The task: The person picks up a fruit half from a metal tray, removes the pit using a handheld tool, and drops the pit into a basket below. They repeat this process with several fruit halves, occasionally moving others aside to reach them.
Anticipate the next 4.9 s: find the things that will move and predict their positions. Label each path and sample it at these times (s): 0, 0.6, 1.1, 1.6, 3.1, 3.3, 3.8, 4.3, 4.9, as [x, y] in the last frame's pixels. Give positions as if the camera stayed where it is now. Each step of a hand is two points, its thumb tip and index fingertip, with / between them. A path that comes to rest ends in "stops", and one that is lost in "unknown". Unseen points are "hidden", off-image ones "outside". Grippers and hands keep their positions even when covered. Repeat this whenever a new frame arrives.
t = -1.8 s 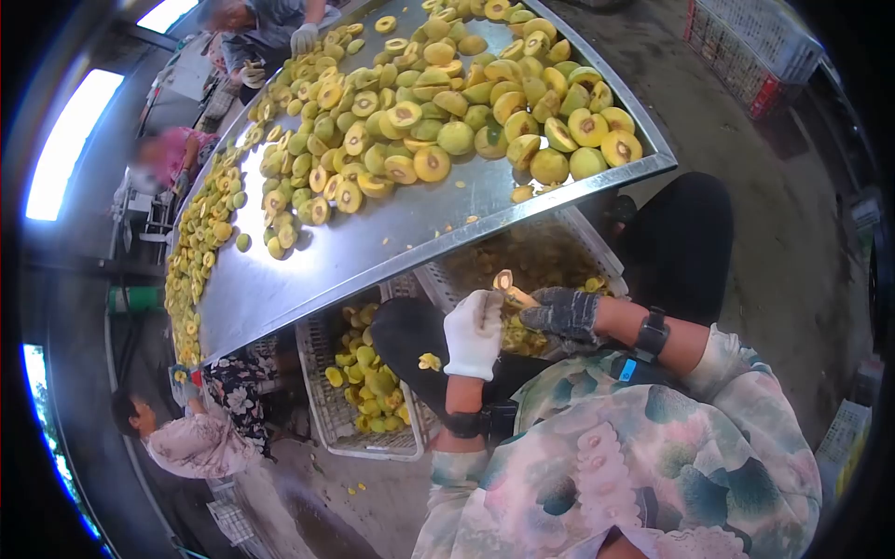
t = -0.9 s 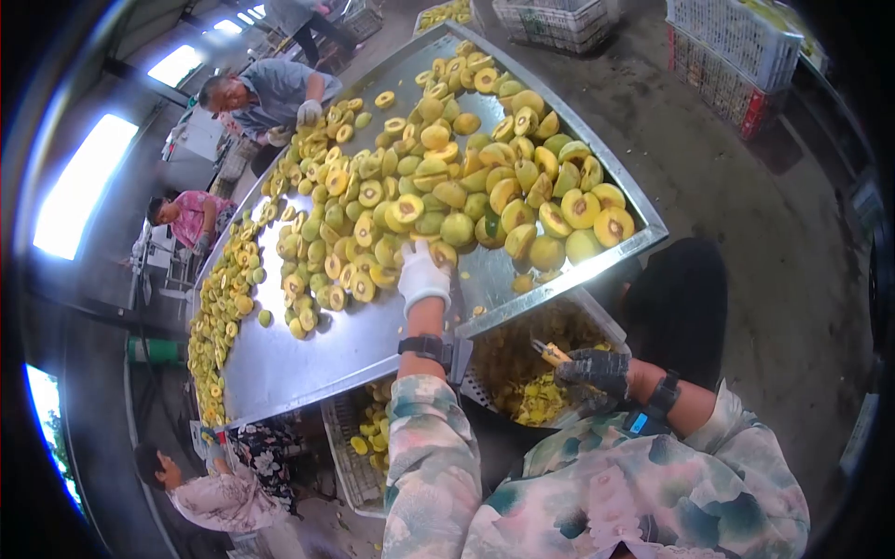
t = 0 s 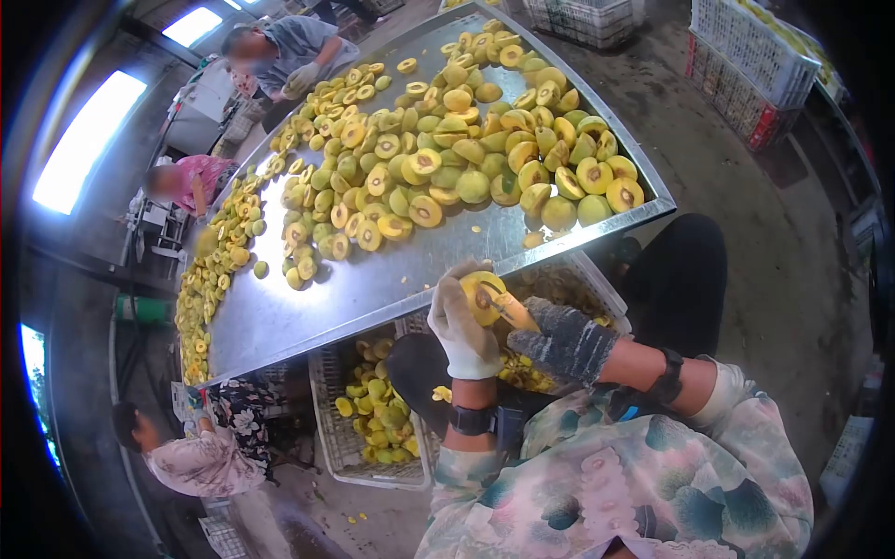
wooden-handled pitting tool: [513, 310] [524, 333] [521, 330] [523, 345] [554, 318] [546, 306] [493, 317] [505, 328] [510, 331]
yellow peach half: [482, 298] [508, 311] [500, 303] [502, 323] hidden hidden hidden hidden hidden
yellow peach half: [394, 226] [394, 226] [394, 226] [394, 226] [397, 219] [396, 241] [443, 288] [465, 309] [475, 306]
left hand: [439, 283]/[470, 267] [491, 289]/[499, 284] [472, 294]/[486, 279] [456, 312]/[508, 299] [407, 224]/[382, 214] [389, 239]/[392, 237] [411, 282]/[422, 271] [444, 301]/[437, 302] [452, 307]/[449, 297]
right hand: [512, 344]/[517, 323] [518, 369]/[516, 355] [520, 365]/[525, 344] [530, 381]/[512, 378] [552, 341]/[553, 330] [544, 331]/[548, 323] [491, 353]/[497, 344] [501, 358]/[503, 341] [507, 366]/[501, 363]

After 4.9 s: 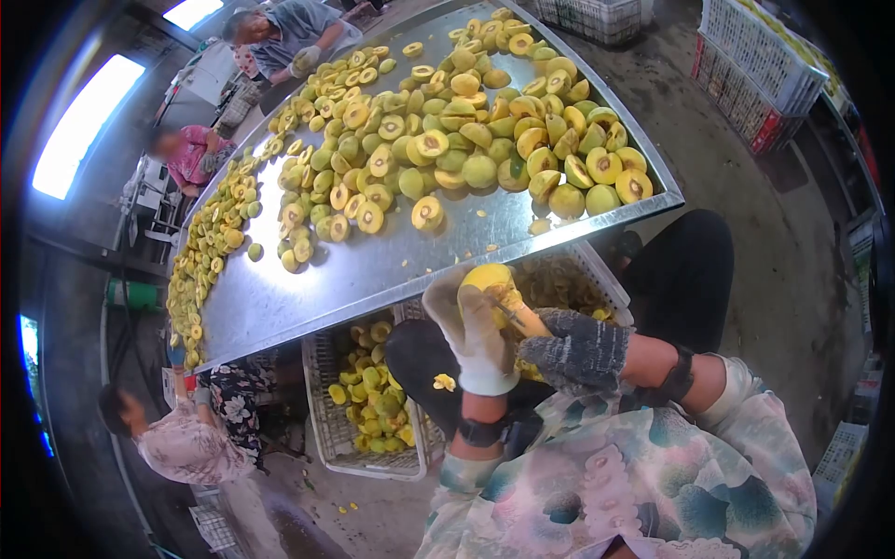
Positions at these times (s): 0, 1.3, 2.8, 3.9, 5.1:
wooden-handled pitting tool: [523, 316] [569, 308] [529, 311] [522, 324] [571, 312]
yellow peach half: [428, 212] [428, 212] [490, 291] [482, 286] hidden
left hand: [463, 289]/[459, 279] [412, 222]/[381, 206] [475, 288]/[466, 269] [430, 273]/[469, 266] [406, 218]/[374, 205]
right hand: [520, 352]/[512, 349] [566, 330]/[571, 327] [528, 346]/[519, 347] [542, 341]/[537, 360] [576, 332]/[576, 318]

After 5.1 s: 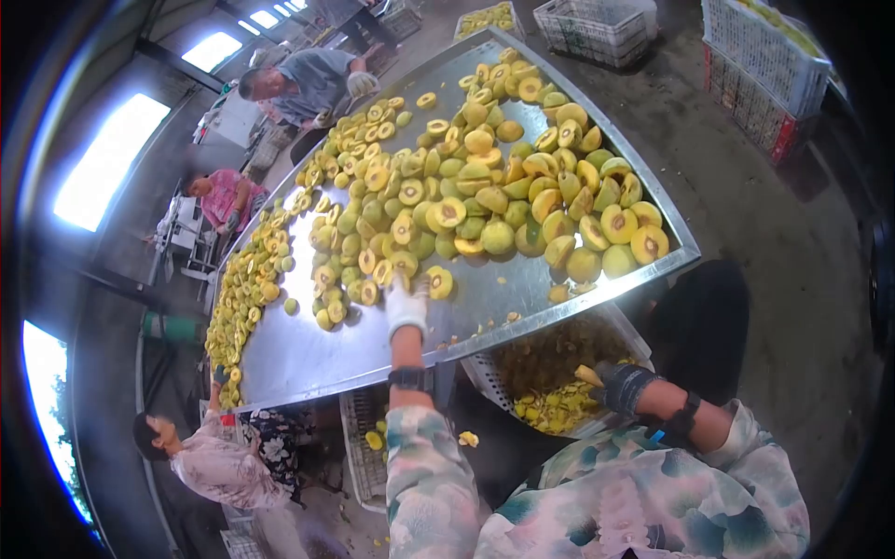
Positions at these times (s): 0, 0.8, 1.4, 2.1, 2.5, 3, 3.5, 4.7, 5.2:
wooden-handled pitting tool: [587, 375] [526, 384] [530, 394] [541, 388] [544, 390] [544, 394] stops
yellow peach half: [439, 282] [482, 349] [506, 369] [517, 371] [504, 376] [515, 381] [512, 383] [518, 398] [518, 391]
left hand: [430, 288]/[399, 274] [449, 341]/[458, 337] [472, 366]/[480, 361] [481, 372]/[505, 342] [466, 386]/[488, 345] [474, 394]/[490, 349] [483, 407]/[488, 353] [482, 394]/[514, 372] [503, 388]/[519, 361]
right hand: [590, 395]/[592, 379] [521, 416]/[524, 404] [523, 424]/[524, 404] [534, 421]/[529, 406] [539, 425]/[542, 399] [537, 426]/[535, 407] [533, 435]/[525, 410] [540, 427]/[536, 399] [548, 432]/[550, 407]

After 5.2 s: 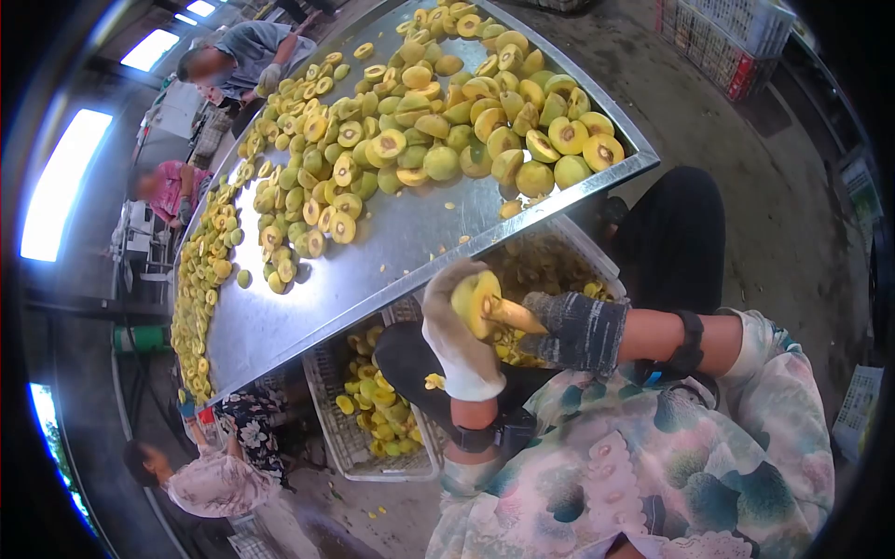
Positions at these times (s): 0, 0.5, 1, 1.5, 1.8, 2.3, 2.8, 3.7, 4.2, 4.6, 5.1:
wooden-handled pitting tool: [513, 314] [508, 339] [542, 315] [570, 284] [569, 258] [537, 287] [513, 311] [551, 307] [562, 289] [538, 265] [492, 287]
yellow peach half: [477, 303] [495, 307] hidden hidden hidden hidden hidden hidden hidden hidden hidden
yellow peach half: [506, 165] [506, 165] [506, 165] [502, 168] [416, 198] [477, 260] [486, 290] hidden hidden hidden hidden
yellow peach half: [534, 179] [534, 179] [534, 179] [534, 179] [534, 179] [534, 179] [534, 179] [534, 179] [519, 171] [431, 225] [456, 271]
left hand: [456, 294]/[474, 271] [440, 298]/[494, 278] [359, 335]/[323, 328] [508, 179]/[494, 156] [414, 195]/[424, 179] [418, 250]/[468, 224] [422, 274]/[483, 259] [453, 228]/[420, 200] [522, 170]/[502, 160] [390, 221]/[436, 205] [405, 262]/[453, 242]
right hand: [520, 352]/[519, 326] [529, 355]/[525, 369] [560, 346]/[543, 332] [561, 308]/[565, 304] [560, 287]/[559, 285] [534, 328]/[542, 305] [514, 350]/[518, 328] [560, 339]/[560, 325] [560, 312]/[568, 301] [539, 299]/[545, 292] [493, 324]/[502, 301]

